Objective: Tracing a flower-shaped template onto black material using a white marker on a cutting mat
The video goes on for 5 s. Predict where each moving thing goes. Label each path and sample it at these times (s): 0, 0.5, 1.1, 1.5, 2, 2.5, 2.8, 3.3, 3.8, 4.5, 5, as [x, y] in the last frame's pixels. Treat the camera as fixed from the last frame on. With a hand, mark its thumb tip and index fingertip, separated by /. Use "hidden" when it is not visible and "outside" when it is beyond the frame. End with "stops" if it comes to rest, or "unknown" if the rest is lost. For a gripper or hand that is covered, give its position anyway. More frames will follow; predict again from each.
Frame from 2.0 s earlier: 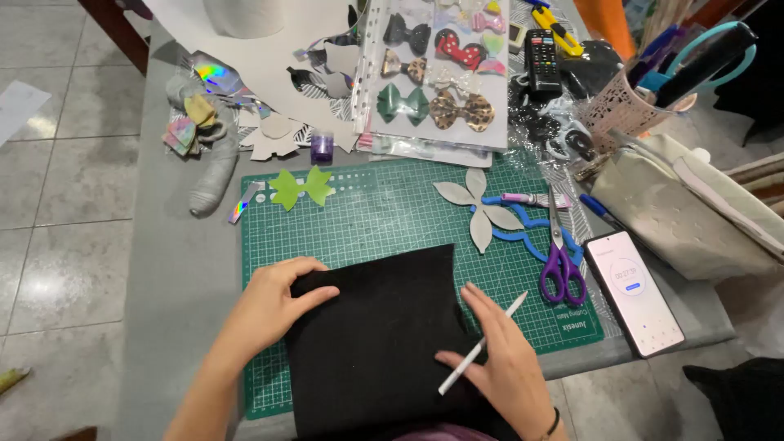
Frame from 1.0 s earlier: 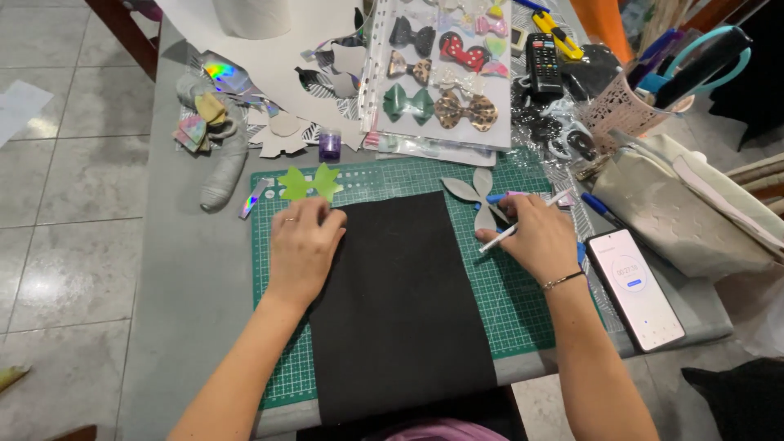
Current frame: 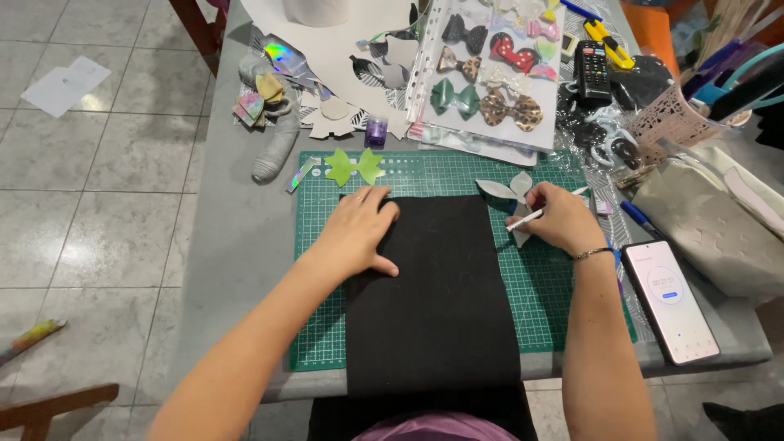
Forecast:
black fabric sheet: [429, 298] [438, 292] [449, 286] [492, 271] stops
white four-petal flower template: [519, 201] [569, 294] [635, 245] [529, 175] [423, 289] [402, 307] [399, 308] [397, 309] [397, 310] [394, 312] [389, 316]
white marker pencil: [545, 208] [601, 326] [721, 269] [564, 187] [455, 282] [485, 248] [505, 314] [475, 341] [470, 332] [461, 327] [456, 332]
left hand: [393, 280]/[389, 219] [452, 210]/[443, 203] [299, 210]/[273, 221] [320, 262]/[287, 254] [394, 309]/[387, 272] [375, 318]/[362, 342] [293, 286]/[293, 298] [366, 346]/[347, 320] [372, 348]/[356, 323] [373, 345]/[358, 322] [330, 370]/[299, 340]
right hand: [510, 225]/[528, 208] [563, 312]/[563, 311] [647, 271]/[640, 253] [538, 198]/[556, 188] [439, 320]/[434, 282] [461, 285]/[444, 250] [465, 316]/[466, 297] [432, 352]/[439, 319] [429, 343]/[435, 319] [422, 342]/[427, 315] [416, 346]/[423, 321]

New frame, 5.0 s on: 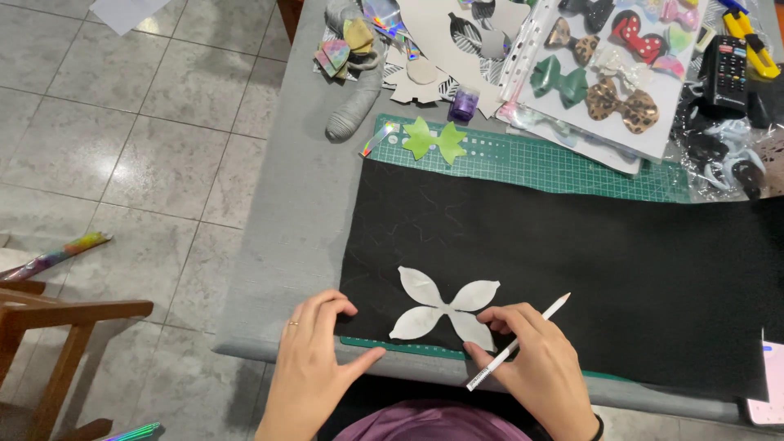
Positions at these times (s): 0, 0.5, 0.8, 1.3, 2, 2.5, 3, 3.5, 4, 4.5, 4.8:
white marker pencil: [518, 342] [517, 343] [517, 344] [504, 359] [495, 339] [534, 314] [464, 237] [453, 244] [453, 247] [457, 261] [461, 277]
left hand: [379, 353]/[353, 317] [411, 361]/[377, 313] [395, 353]/[364, 310] [444, 405]/[443, 323] [450, 353]/[435, 308] [442, 358]/[434, 305] [440, 362]/[431, 310] [437, 367]/[432, 315] stops
right hand: [471, 346]/[483, 322] [469, 348]/[481, 323] [469, 350]/[481, 327] [461, 356]/[453, 337] [493, 327]/[451, 313] [507, 299]/[480, 289] [421, 259]/[431, 249] [411, 259]/[425, 257] [410, 262]/[424, 257] [413, 267]/[425, 263] [415, 275]/[425, 281]

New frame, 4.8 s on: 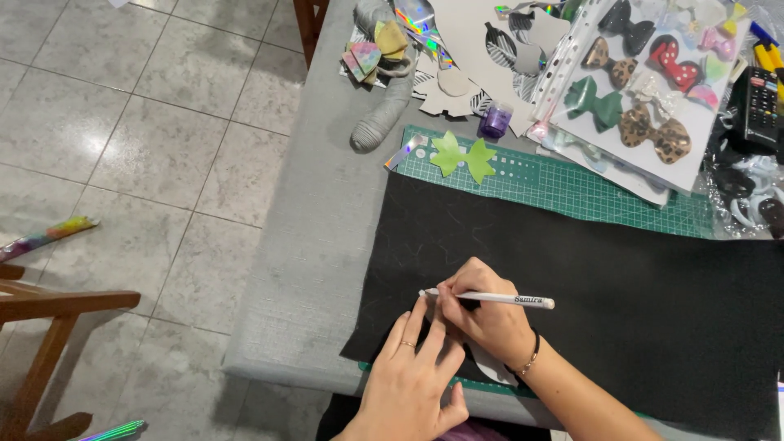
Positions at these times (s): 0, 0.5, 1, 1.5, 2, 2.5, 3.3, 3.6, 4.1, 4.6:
white marker pencil: [489, 296] [499, 309] [503, 324] [487, 296] [517, 329] [513, 328] [501, 301] [552, 340] [541, 377] [541, 374]
left hand: [457, 389]/[458, 340] [456, 389]/[457, 344] [456, 390]/[459, 342] [457, 388]/[457, 344] [456, 389]/[459, 329] [456, 388]/[458, 331] [454, 386]/[460, 337] [451, 385]/[460, 328] [479, 391]/[487, 343] [496, 397]/[490, 342]
right hand: [440, 291]/[450, 298] [451, 294]/[464, 300] [463, 313]/[470, 313] [446, 297]/[455, 298] [472, 324]/[485, 327] [469, 317]/[487, 324] [456, 302]/[472, 305] [487, 331]/[498, 329] [513, 350]/[495, 332] [517, 343]/[493, 329]

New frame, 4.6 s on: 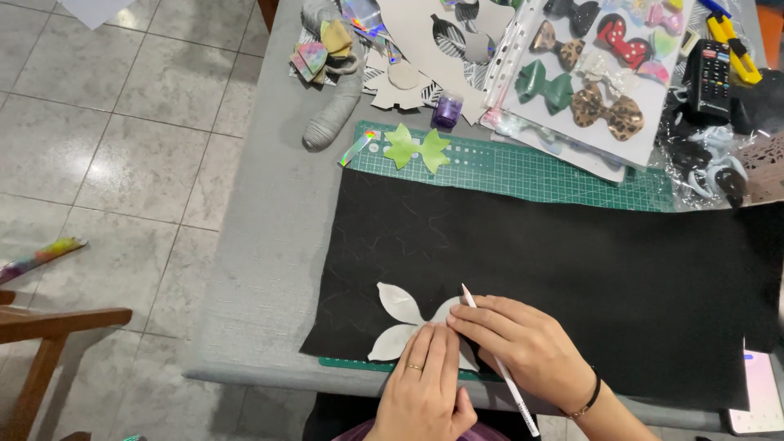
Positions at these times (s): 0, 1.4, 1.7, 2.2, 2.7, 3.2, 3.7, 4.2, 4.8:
white marker pencil: [500, 360] [512, 296] [507, 297] [480, 309] [477, 317] [479, 314] [501, 289] [494, 292] [523, 299]
left hand: [463, 387]/[454, 333] [473, 386]/[461, 325] [473, 390]/[461, 323] [470, 391]/[458, 332] [471, 392]/[458, 332] [472, 392]/[460, 333] [472, 387]/[461, 325] [475, 385]/[462, 324] [476, 361]/[466, 307]
right hand: [477, 332]/[452, 319] [463, 297]/[472, 304] [461, 299]/[472, 301] [437, 321]/[450, 312] [431, 322]/[443, 318] [434, 323]/[443, 315] [457, 295]/[471, 294] [453, 299]/[470, 296] [484, 296]/[499, 297]

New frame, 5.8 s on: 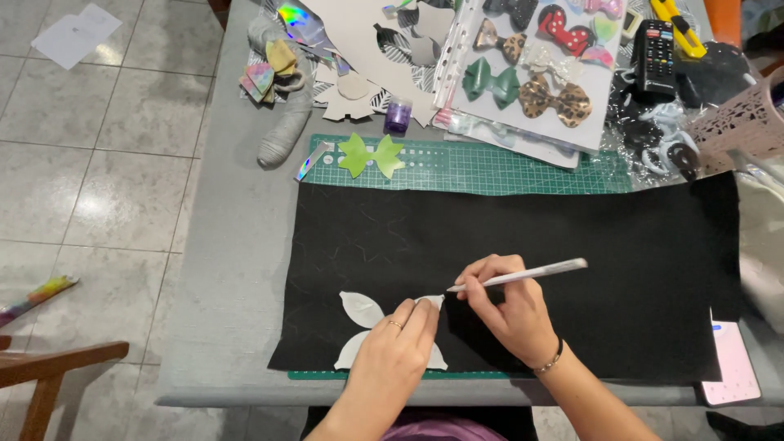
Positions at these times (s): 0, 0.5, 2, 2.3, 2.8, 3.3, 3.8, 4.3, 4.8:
white marker pencil: [517, 276] [521, 305] [511, 317] [552, 309] [472, 327] [502, 335] [521, 296] [497, 315] [491, 309]
left hand: [419, 327]/[435, 304] [422, 324]/[440, 301] [427, 322]/[436, 306] [426, 340]/[438, 306] [426, 338]/[433, 312] [407, 397]/[431, 351] [409, 392]/[433, 352] [405, 387]/[432, 352] [401, 384]/[431, 352]
right hand: [469, 280]/[482, 284] [469, 291]/[482, 297] [458, 303]/[471, 309] [494, 285]/[504, 281] [433, 334]/[447, 306] [465, 332]/[458, 298] [471, 298]/[487, 298] [456, 310]/[464, 315] [448, 313]/[460, 311]

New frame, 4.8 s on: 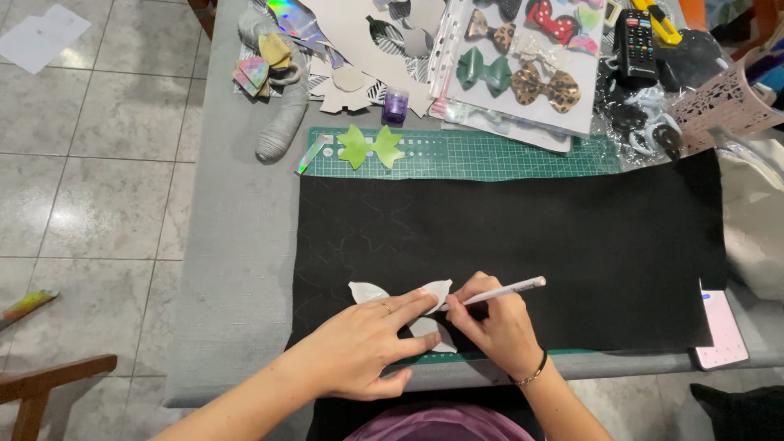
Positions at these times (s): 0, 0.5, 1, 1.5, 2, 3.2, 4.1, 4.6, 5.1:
white marker pencil: [492, 294] [504, 283] [481, 313] [480, 317] [493, 294] [521, 303] [522, 347] [509, 337] [483, 323]
left hand: [409, 372]/[437, 339] [408, 372]/[436, 339] [406, 372]/[430, 341] [406, 370]/[428, 342] [403, 369]/[434, 340] [435, 389]/[448, 346] [428, 390]/[453, 344] [426, 396]/[453, 347] [424, 402]/[447, 355]
right hand: [450, 301]/[463, 298] [461, 286]/[473, 284] [432, 316]/[439, 314] [431, 321]/[440, 315] [449, 299]/[462, 299] [472, 321]/[486, 308] [469, 341]/[479, 358] [461, 330]/[476, 343] [440, 317]/[455, 327]

